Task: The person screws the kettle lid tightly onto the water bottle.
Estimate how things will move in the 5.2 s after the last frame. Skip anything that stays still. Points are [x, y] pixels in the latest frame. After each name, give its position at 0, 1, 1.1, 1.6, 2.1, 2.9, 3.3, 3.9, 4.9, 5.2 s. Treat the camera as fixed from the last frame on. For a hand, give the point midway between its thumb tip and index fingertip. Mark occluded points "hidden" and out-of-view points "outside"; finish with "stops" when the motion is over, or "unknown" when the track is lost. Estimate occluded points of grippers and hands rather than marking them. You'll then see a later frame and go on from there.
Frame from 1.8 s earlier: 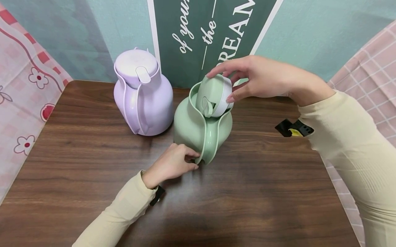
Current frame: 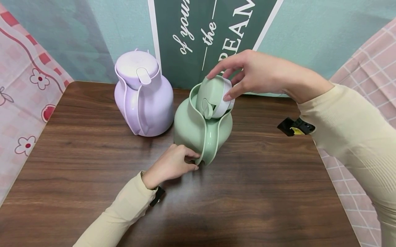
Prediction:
right hand: [218, 88] [219, 81] [218, 81] [216, 81] [222, 85] [225, 90] [228, 90] [224, 89] [230, 90] [228, 87]

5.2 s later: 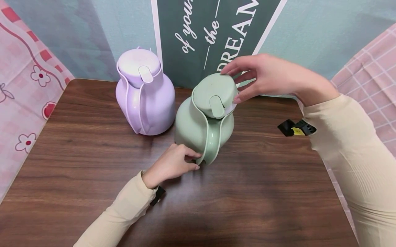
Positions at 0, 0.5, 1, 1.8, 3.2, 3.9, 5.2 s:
right hand: [231, 87] [225, 91] [226, 92] [223, 93] [229, 94] [230, 91] [233, 95]

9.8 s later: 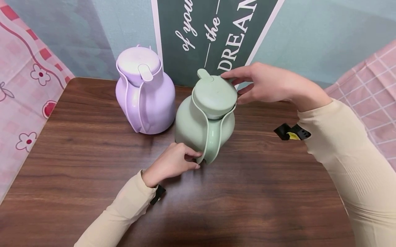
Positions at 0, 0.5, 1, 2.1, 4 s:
right hand: [234, 89] [236, 93] [233, 90] [242, 90] [246, 100]

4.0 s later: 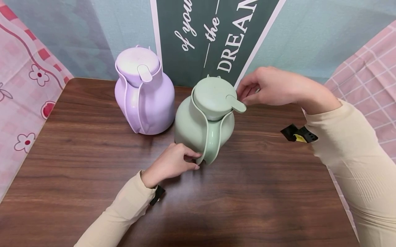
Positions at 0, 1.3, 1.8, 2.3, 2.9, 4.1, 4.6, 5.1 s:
right hand: [245, 101] [236, 91] [236, 92] [233, 91] [239, 96] [233, 93] [233, 88] [236, 95]

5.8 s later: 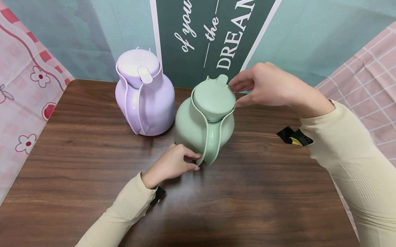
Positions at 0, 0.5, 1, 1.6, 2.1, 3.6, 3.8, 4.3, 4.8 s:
right hand: [236, 96] [235, 97] [243, 96] [244, 86] [242, 98] [246, 113] [245, 115] stops

